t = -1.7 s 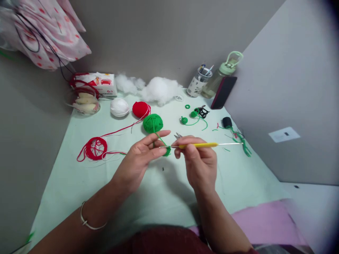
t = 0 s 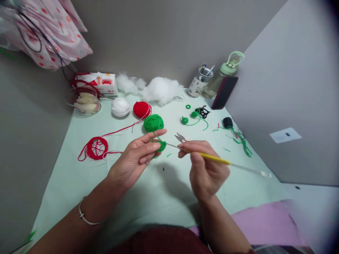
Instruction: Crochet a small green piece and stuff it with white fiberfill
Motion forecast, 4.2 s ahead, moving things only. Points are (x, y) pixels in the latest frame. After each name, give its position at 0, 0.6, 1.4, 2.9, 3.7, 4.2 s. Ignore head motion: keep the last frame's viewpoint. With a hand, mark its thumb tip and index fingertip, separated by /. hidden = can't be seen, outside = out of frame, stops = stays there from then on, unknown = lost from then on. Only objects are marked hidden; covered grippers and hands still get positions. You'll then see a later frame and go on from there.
yellow-handled crochet hook: (212, 157) (207, 139) (197, 167) (208, 153) (198, 162) (200, 149)
small green crochet piece: (161, 147) (166, 154) (167, 153) (163, 148) (167, 149) (169, 152)
left hand: (165, 143)/(168, 132) (170, 148)/(174, 135) (169, 144)/(172, 137) (166, 149)/(167, 133) (170, 147)/(168, 131) (171, 149)/(172, 135)
right hand: (190, 151)/(181, 146) (197, 138)/(187, 141) (177, 153)/(170, 147) (186, 149)/(176, 147) (175, 151)/(167, 146) (182, 144)/(174, 145)

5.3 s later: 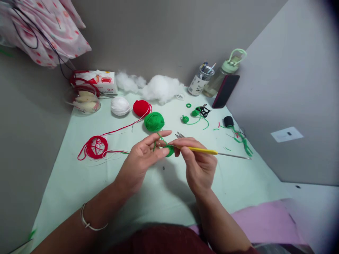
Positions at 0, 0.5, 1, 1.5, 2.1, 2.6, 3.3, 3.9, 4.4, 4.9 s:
yellow-handled crochet hook: (203, 150) (202, 146) (208, 150) (202, 147) (203, 143) (207, 142) (203, 149) (201, 145) (209, 153) (185, 184)
small green crochet piece: (170, 151) (170, 151) (164, 149) (167, 151) (171, 152) (167, 151) (168, 151) (170, 152) (164, 148) (162, 150)
right hand: (179, 147)/(170, 145) (184, 142)/(175, 143) (185, 147)/(175, 146) (185, 144)/(175, 144) (189, 141)/(180, 142) (191, 142)/(180, 144) (181, 145)/(172, 144) (183, 142)/(175, 142) (186, 148)/(176, 146) (171, 158)/(161, 154)

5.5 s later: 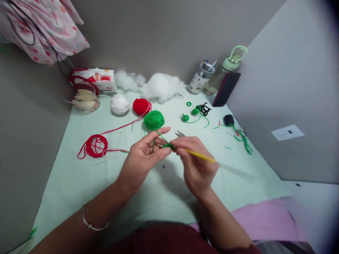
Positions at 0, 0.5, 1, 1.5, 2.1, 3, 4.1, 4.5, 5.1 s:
yellow-handled crochet hook: (202, 157) (201, 145) (201, 143) (206, 136) (209, 140) (204, 138) (214, 151) (187, 168) (200, 136)
small green crochet piece: (169, 147) (168, 149) (171, 152) (167, 149) (167, 149) (171, 148) (163, 143) (163, 146) (169, 148)
left hand: (173, 148)/(170, 128) (171, 146)/(172, 132) (174, 151)/(175, 132) (170, 148)/(171, 130) (168, 143)/(170, 129) (170, 145)/(174, 133) (167, 140)/(169, 130) (171, 143)/(168, 128) (170, 145)/(172, 132)
right hand: (176, 149)/(169, 143) (183, 141)/(175, 141) (184, 142)/(175, 142) (194, 137)/(183, 142) (197, 139)/(184, 141) (191, 137)/(181, 139) (191, 145)/(181, 141) (171, 150)/(163, 145) (190, 134)/(180, 139)

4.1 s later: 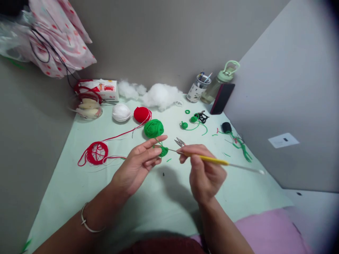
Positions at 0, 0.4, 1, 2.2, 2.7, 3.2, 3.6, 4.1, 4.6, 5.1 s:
yellow-handled crochet hook: (211, 159) (186, 176) (198, 144) (199, 163) (200, 150) (201, 142) (187, 182) (200, 153) (201, 149) (203, 145)
small green crochet piece: (163, 151) (163, 154) (169, 155) (166, 154) (168, 156) (167, 155) (164, 152) (168, 157) (167, 156) (164, 154)
left hand: (166, 148)/(169, 138) (170, 150)/(168, 136) (170, 153)/(172, 140) (170, 152)/(168, 137) (170, 152)/(172, 140) (171, 157)/(172, 143) (169, 151)/(168, 136) (171, 153)/(174, 141) (168, 150)/(171, 139) (170, 156)/(170, 139)
right hand: (190, 153)/(180, 149) (170, 158)/(163, 153) (189, 143)/(179, 147) (175, 156)/(167, 151) (185, 147)/(175, 148) (192, 142)/(183, 147) (173, 162)/(163, 156) (182, 149)/(173, 148) (187, 147)/(180, 147) (191, 145)/(180, 148)

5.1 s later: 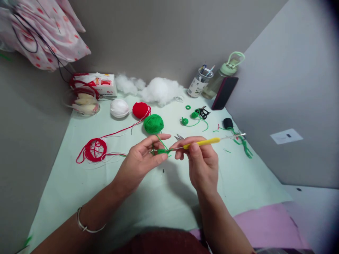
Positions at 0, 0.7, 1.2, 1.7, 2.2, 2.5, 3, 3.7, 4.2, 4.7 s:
yellow-handled crochet hook: (204, 143) (180, 185) (208, 149) (201, 146) (205, 146) (204, 147) (196, 162) (197, 144) (207, 146) (211, 150)
left hand: (170, 153)/(170, 136) (171, 151)/(167, 134) (169, 148)/(169, 134) (169, 149)/(171, 135) (168, 149)/(168, 131) (170, 152)/(168, 130) (172, 154)/(169, 132) (171, 155)/(173, 136) (168, 151)/(168, 134) (166, 146)/(168, 133)
right hand: (191, 142)/(180, 146) (170, 159)/(159, 155) (192, 145)/(182, 146) (186, 144)/(176, 143) (192, 143)/(183, 143) (189, 144)/(182, 144) (176, 153)/(169, 147) (186, 142)/(177, 143) (194, 143)/(184, 146) (195, 147)/(184, 144)

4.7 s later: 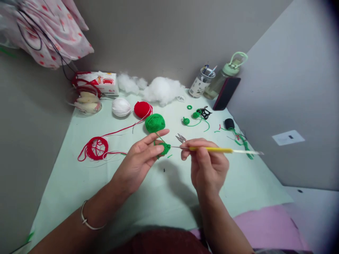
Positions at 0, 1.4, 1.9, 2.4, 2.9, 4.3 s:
yellow-handled crochet hook: (213, 150) (180, 182) (196, 165) (202, 146) (209, 156) (204, 141)
left hand: (168, 145)/(169, 132) (173, 150)/(169, 133) (171, 149)/(168, 132) (172, 149)/(174, 137) (167, 150)/(169, 136) (172, 150)/(172, 136)
right hand: (197, 146)/(186, 143) (171, 159)/(162, 153) (175, 153)/(167, 147) (184, 144)/(177, 143) (188, 152)/(177, 148) (194, 140)/(183, 143)

